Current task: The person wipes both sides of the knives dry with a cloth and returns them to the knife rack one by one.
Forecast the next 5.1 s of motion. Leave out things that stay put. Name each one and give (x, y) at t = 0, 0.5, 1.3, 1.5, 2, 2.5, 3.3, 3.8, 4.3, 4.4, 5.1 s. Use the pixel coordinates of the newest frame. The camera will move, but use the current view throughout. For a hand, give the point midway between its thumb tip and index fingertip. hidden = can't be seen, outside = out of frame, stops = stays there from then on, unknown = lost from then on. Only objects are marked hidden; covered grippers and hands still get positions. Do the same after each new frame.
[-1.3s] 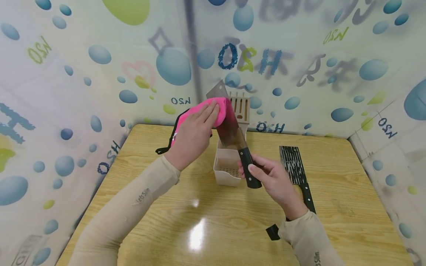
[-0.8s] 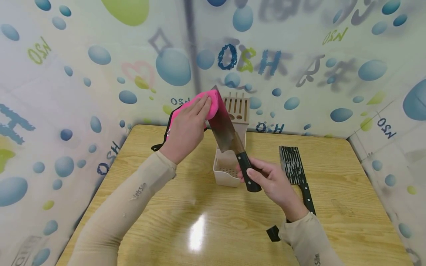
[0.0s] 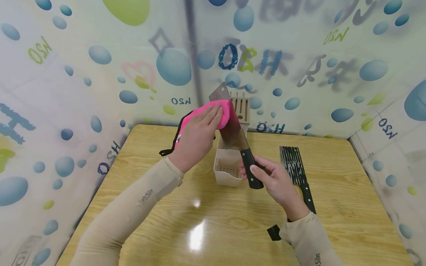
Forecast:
steel cleaver with black handle: (235, 134) (242, 133) (250, 124) (250, 124) (247, 126) (246, 126) (250, 124) (251, 123) (251, 123) (250, 123) (244, 128)
pink cloth with black trim: (200, 120) (206, 128) (213, 135) (213, 135) (216, 134) (218, 136) (223, 146) (226, 150) (226, 149) (225, 148) (219, 138)
left hand: (214, 119) (221, 127) (228, 137) (229, 137) (231, 134) (236, 140) (241, 148) (244, 155) (242, 152) (242, 150) (237, 139)
right hand: (242, 161) (246, 158) (253, 152) (253, 152) (250, 153) (249, 150) (254, 147) (257, 145) (256, 146) (255, 146) (246, 152)

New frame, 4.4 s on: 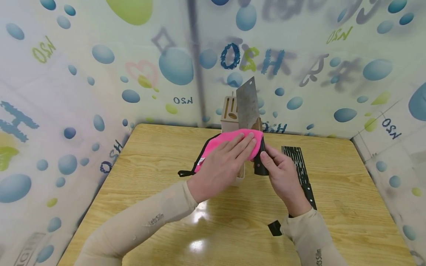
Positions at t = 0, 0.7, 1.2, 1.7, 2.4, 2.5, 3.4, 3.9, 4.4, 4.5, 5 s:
steel cleaver with black handle: (252, 123) (246, 127) (242, 132) (242, 131) (243, 124) (243, 124) (243, 124) (243, 128) (244, 128) (245, 128) (248, 126)
pink cloth with black trim: (227, 147) (221, 137) (214, 132) (214, 134) (216, 144) (216, 144) (213, 143) (206, 134) (205, 135) (208, 138) (216, 148)
left hand: (243, 149) (239, 139) (235, 134) (233, 135) (236, 145) (237, 147) (235, 144) (226, 132) (225, 134) (227, 137) (238, 151)
right hand: (257, 146) (248, 152) (244, 156) (244, 155) (247, 151) (248, 151) (248, 153) (249, 155) (250, 154) (251, 155) (255, 155)

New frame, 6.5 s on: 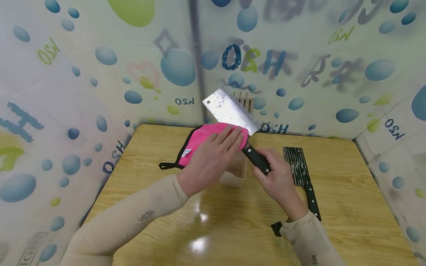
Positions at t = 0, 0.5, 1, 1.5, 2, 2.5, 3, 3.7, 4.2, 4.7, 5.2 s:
steel cleaver with black handle: (240, 126) (240, 132) (238, 136) (235, 138) (231, 141) stops
pink cloth with black trim: (210, 142) (204, 137) (196, 134) (190, 128) (186, 124) (191, 128) (198, 131) (207, 135) (210, 132) (206, 129) (200, 125)
left hand: (232, 144) (224, 136) (218, 128) (209, 121) (205, 117) (210, 123) (217, 130) (228, 139) (230, 142) (225, 138) (219, 129)
right hand: (250, 158) (250, 161) (248, 164) (247, 165) stops

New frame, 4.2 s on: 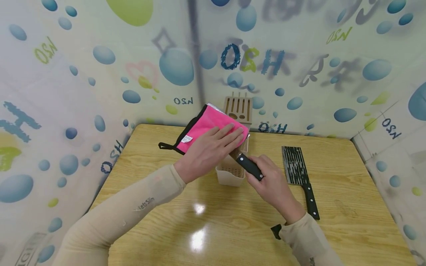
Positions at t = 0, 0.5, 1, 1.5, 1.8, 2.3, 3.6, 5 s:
pink cloth with black trim: (209, 132) (206, 129) (199, 125) (191, 121) (189, 120) (191, 121) (210, 131) (202, 124)
left hand: (229, 141) (224, 138) (218, 129) (210, 120) (207, 118) (209, 120) (227, 140) (219, 131)

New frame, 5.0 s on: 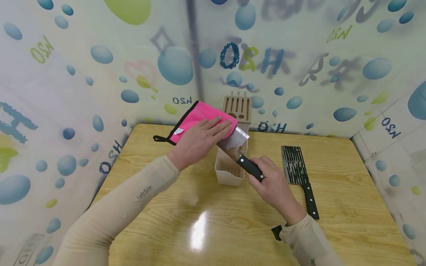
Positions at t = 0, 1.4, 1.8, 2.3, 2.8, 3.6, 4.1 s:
steel cleaver with black handle: (231, 140) (231, 140) (233, 139) (234, 138) (236, 137) stops
pink cloth with black trim: (201, 124) (188, 121) (191, 122) (197, 126) (204, 131) (213, 138) (214, 143)
left hand: (218, 131) (204, 119) (206, 122) (214, 130) (221, 136) (230, 146) (232, 150)

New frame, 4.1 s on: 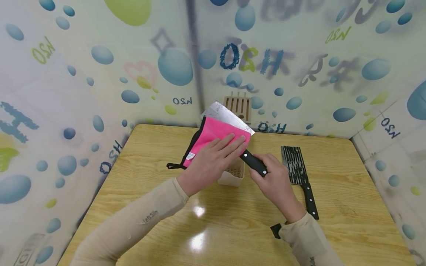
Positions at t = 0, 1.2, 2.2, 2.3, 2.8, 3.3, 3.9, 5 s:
pink cloth with black trim: (214, 143) (216, 145) (212, 141) (211, 140) (206, 137) (203, 135) (199, 130) (188, 124)
left hand: (231, 150) (234, 155) (227, 146) (226, 145) (222, 141) (220, 138) (215, 132) (204, 123)

